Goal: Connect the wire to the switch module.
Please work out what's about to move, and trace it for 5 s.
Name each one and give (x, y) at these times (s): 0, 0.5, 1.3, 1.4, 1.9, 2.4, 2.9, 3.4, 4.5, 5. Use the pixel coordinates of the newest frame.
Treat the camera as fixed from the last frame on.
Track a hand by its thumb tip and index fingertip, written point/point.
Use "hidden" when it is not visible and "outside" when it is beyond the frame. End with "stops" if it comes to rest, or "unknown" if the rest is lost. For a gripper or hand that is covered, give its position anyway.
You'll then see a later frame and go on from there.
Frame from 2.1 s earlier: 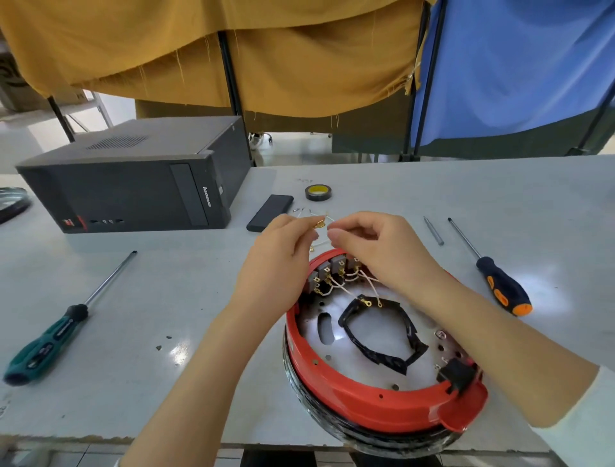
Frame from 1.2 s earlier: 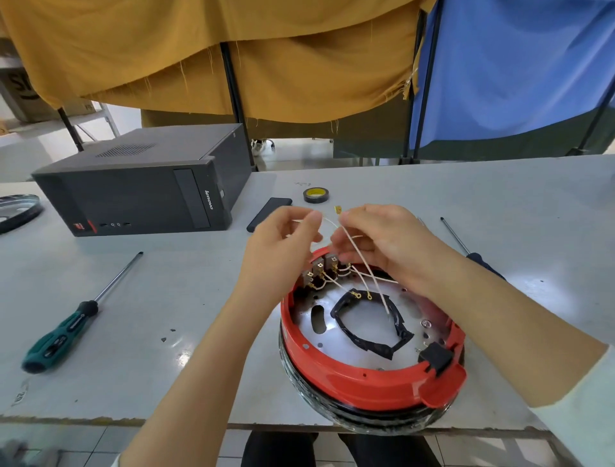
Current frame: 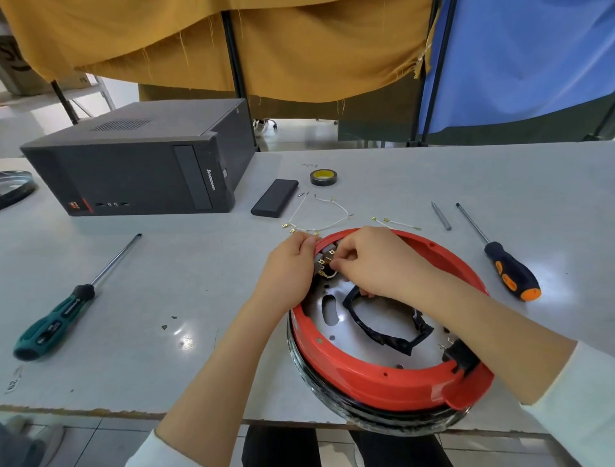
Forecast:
single long white wire: (329, 264) (326, 271) (328, 274) (327, 274) (323, 272) (325, 273) (420, 261) (418, 257) (415, 272) (419, 272)
left hand: (309, 235)/(321, 249) (308, 233)/(319, 246) (308, 234)/(321, 246) (308, 233)/(320, 247) (310, 234)/(320, 248) (310, 234)/(322, 245) (311, 235)/(323, 246) (311, 234)/(324, 242) (310, 235)/(301, 267) (311, 235)/(297, 267)
right hand: (331, 256)/(332, 269) (329, 269)/(330, 279) (329, 264)/(329, 271) (329, 264)/(328, 272) (327, 271)/(325, 273) (331, 270)/(330, 275) (333, 265)/(336, 270) (339, 269)/(333, 272) (322, 264)/(325, 272) (326, 260)/(329, 270)

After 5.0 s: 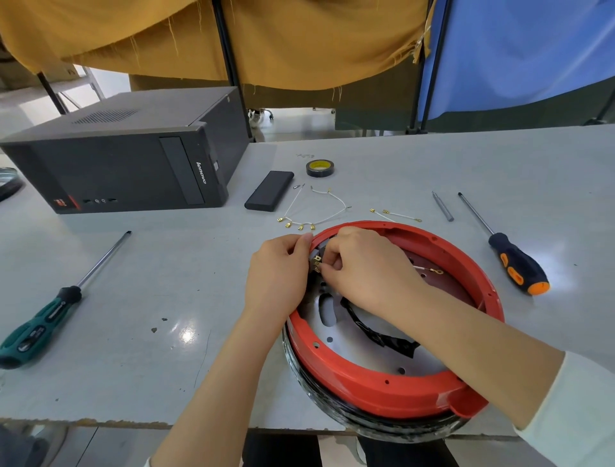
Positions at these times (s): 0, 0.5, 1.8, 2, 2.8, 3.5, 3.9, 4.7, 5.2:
round red appliance housing with switches: (389, 329) (389, 327) (380, 320) (380, 320) (380, 320) (380, 320) (380, 320) (381, 327) (382, 328)
single long white wire: (421, 268) (375, 281) stops
white wire harness with several brass terminals: (317, 221) (317, 221) (337, 225) (317, 178) (363, 210) (328, 282) (361, 307) (356, 309) (355, 309)
left hand: (306, 230)/(292, 264) (305, 231)/(316, 246) (312, 225)/(320, 223) (307, 193)/(323, 188) (341, 210)/(351, 189) (324, 246)/(333, 207) (353, 237)/(359, 228) (334, 227)/(347, 211) (334, 226)/(348, 209)
right hand: (322, 257)/(326, 267) (368, 219)/(367, 223) (371, 222)/(363, 227) (375, 214)/(368, 207) (394, 215)/(354, 212) (367, 221)/(357, 199) (359, 226)/(360, 240) (368, 239)/(369, 248) (366, 240)/(368, 249)

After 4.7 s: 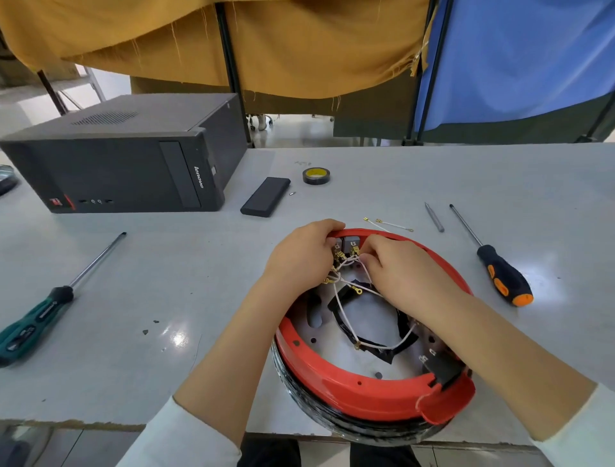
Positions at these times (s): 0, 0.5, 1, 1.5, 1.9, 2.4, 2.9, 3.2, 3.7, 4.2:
right hand: (360, 247)/(361, 256) (358, 248)/(360, 257) (361, 248)/(362, 257) (365, 251)/(363, 253) (342, 239)/(345, 232) (331, 243)/(343, 252) (338, 242)/(346, 256) (337, 241)/(347, 255) (337, 243)/(349, 256) (344, 246)/(347, 255)

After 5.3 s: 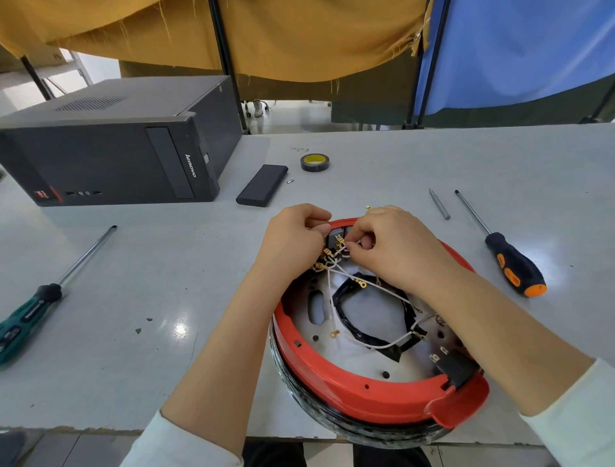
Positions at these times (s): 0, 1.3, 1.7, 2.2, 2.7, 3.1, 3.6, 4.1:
white wire harness with several brass terminals: (333, 310) (344, 308) (328, 313) (327, 314) (325, 311) (325, 313) (324, 312) (313, 311)
left hand: (322, 223)/(331, 213) (314, 220)/(326, 223) (314, 219)/(325, 224) (314, 219)/(326, 224) (314, 219)/(325, 223) (315, 218)/(324, 224) (314, 219)/(325, 222) (315, 220)/(316, 221)
right hand: (348, 239)/(347, 247) (321, 247)/(330, 253) (322, 245)/(331, 251) (321, 247)/(329, 250) (323, 243)/(327, 250) (329, 243)/(323, 247) (332, 239)/(325, 249) (309, 247)/(314, 251)

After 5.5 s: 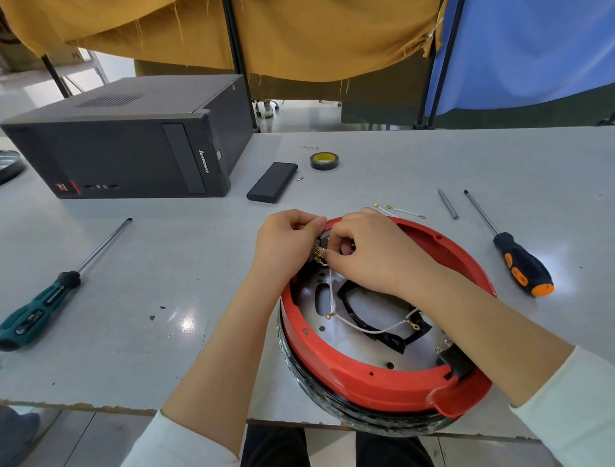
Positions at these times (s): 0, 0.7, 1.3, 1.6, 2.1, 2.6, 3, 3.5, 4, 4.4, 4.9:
round red appliance housing with switches: (384, 324) (382, 324) (382, 323) (382, 326) (386, 320) (382, 310) (363, 301) (376, 332) (382, 343) (383, 339) (380, 334)
white wire harness with several brass terminals: (333, 310) (321, 304) (314, 297) (316, 308) (353, 316) (353, 316) (353, 316) (353, 316) (457, 345) (461, 336) (449, 337)
left hand: (321, 214)/(326, 222) (310, 220)/(304, 240) (308, 221)/(305, 241) (311, 219)/(305, 238) (307, 220)/(314, 228) (359, 215)/(355, 193) (310, 218)/(315, 213) (349, 228)/(352, 200) (326, 234)/(335, 230) (320, 233)/(328, 231) (316, 231)/(323, 231)
right hand: (321, 251)/(332, 259) (330, 250)/(322, 254) (327, 245)/(322, 253) (330, 230)/(330, 232) (426, 240)/(402, 225) (394, 224)/(369, 215) (394, 230)/(384, 212) (354, 232)/(333, 219) (368, 280)/(361, 268) (397, 229)/(384, 221) (372, 235)/(372, 238)

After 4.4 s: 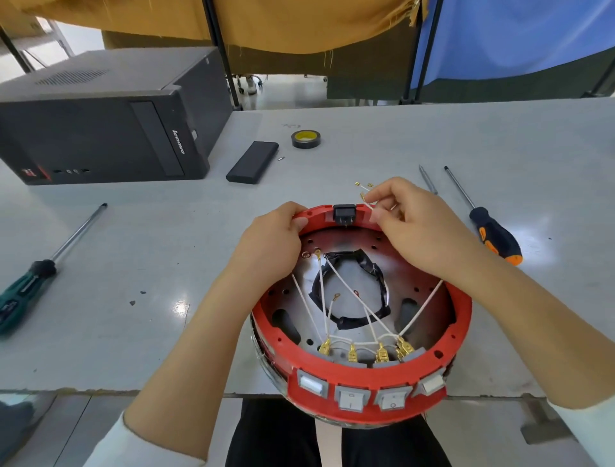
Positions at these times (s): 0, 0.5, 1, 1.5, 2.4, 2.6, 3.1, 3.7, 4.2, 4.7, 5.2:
round red appliance housing with switches: (359, 313) (356, 309) (357, 309) (356, 309) (356, 311) (356, 311) (354, 303) (354, 291) (349, 299) stops
white wire harness with several brass terminals: (424, 306) (414, 307) (412, 306) (413, 306) (412, 309) (412, 309) (422, 265) stops
short white wire with brass terminals: (363, 187) (363, 187) (363, 187) (363, 187) (363, 187) (363, 187) (363, 187) (366, 194) (360, 217) (343, 209) (349, 217)
left hand: (299, 213)/(307, 211) (295, 211)/(302, 211) (295, 211)/(304, 209) (295, 211)/(304, 210) (295, 211)/(305, 205) (295, 211)/(305, 205) (333, 209)/(335, 189) (326, 194)/(341, 192) (311, 154)/(318, 137) (313, 151)/(323, 145) (330, 168)/(336, 181)
right hand: (374, 207)/(361, 199) (350, 213)/(350, 216) (349, 220)/(345, 224) (350, 223)/(344, 225) (351, 218)/(352, 229) (349, 217)/(351, 226) (378, 179)/(381, 191) (385, 197)/(385, 202) (339, 198)/(340, 201) (328, 193)/(331, 197) (334, 190)/(334, 195)

